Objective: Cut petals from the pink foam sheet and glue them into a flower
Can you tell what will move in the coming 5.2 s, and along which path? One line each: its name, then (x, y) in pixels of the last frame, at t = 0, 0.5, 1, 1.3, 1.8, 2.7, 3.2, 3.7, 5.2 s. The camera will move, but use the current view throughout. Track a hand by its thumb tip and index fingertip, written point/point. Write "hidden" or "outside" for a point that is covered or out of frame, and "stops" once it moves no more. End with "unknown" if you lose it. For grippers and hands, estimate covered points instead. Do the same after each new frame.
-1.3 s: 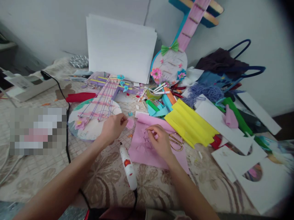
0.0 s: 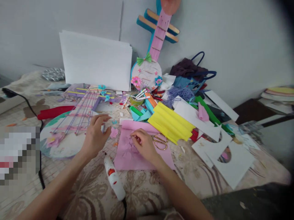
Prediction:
white hot glue gun: (113, 177) (113, 177) (113, 175) (114, 177) (113, 175) (110, 135) stops
gold-handled scissors: (157, 140) (157, 140) (157, 140) (157, 140) (157, 140) (157, 140) (157, 139) (161, 140) (179, 167)
left hand: (109, 126)/(111, 119) (110, 125)/(111, 121) (108, 123)/(110, 119) (106, 123)/(108, 119) (99, 121)/(99, 117) (92, 128)/(93, 124) (127, 133)/(130, 130) (158, 124)/(158, 125) (162, 143)/(162, 143)
right hand: (134, 138)/(130, 138) (169, 132)/(166, 132) (109, 197)/(117, 178) (148, 156)/(148, 150) (112, 197)/(116, 189) (113, 146)/(116, 144) (163, 139)/(162, 137) (162, 142)/(161, 140) (179, 163)/(167, 170)

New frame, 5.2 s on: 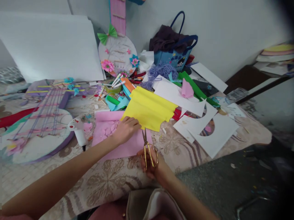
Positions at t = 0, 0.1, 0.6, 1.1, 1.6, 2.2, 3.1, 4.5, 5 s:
gold-handled scissors: (147, 150) (148, 151) (147, 152) (144, 149) (145, 149) (145, 149) (158, 151) (159, 138) (163, 141)
right hand: (151, 146)/(140, 154) (151, 147)/(140, 155) (150, 149)/(140, 159) (146, 145)/(137, 154) (146, 145)/(137, 153) (145, 145)/(138, 153) (159, 148)/(154, 161) (157, 136)/(162, 145) (164, 146)/(170, 146)

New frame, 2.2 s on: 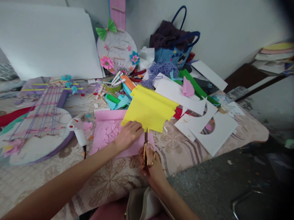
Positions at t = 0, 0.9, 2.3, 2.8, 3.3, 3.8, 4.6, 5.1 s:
gold-handled scissors: (147, 149) (161, 150) (161, 137) (165, 140) (163, 136) (161, 135) (163, 130) (122, 115)
small yellow strip: hidden hidden hidden hidden hidden hidden (137, 117) (112, 124)
left hand: (142, 133)/(142, 132) (138, 130)/(139, 129) (142, 131)/(141, 125) (144, 130)/(145, 129) (144, 124)/(145, 125) (144, 124)/(145, 126) (138, 115)/(138, 117) (107, 126)/(110, 124)
right hand: (147, 145)/(140, 152) (162, 148)/(157, 160) (159, 136)/(164, 144) (166, 145)/(172, 145) (163, 141)/(166, 135) (159, 140)/(164, 135) (163, 134)/(168, 134) (117, 115)/(119, 122)

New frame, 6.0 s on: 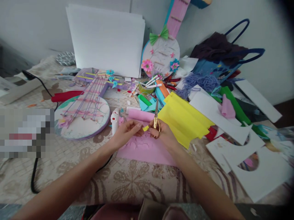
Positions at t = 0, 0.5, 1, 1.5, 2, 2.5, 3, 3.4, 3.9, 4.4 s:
gold-handled scissors: (156, 121) (155, 123) (160, 139) (156, 144) (156, 140) (160, 131) (159, 133) (161, 135) (159, 149) (159, 149)
small yellow strip: (146, 128) (143, 127) (139, 124) (139, 125) (141, 124) (151, 140) (150, 143) (146, 136) (141, 130) (142, 132)
left hand: (143, 126)/(144, 128) (143, 128)/(141, 131) (139, 124)/(138, 127) (139, 126)/(137, 129) (139, 126)/(137, 128) (151, 142)/(149, 144) (149, 144)/(147, 145) (145, 137)/(143, 139) (140, 130)/(137, 133) (141, 133)/(138, 134)
right hand: (149, 131)/(151, 127) (151, 127)/(152, 131) (159, 140)/(160, 148) (156, 147)/(159, 153) (155, 142)/(156, 148) (153, 138)/(154, 140) (153, 140)/(153, 143) (161, 135)/(156, 143) (158, 153)/(160, 160) (158, 152)/(160, 160)

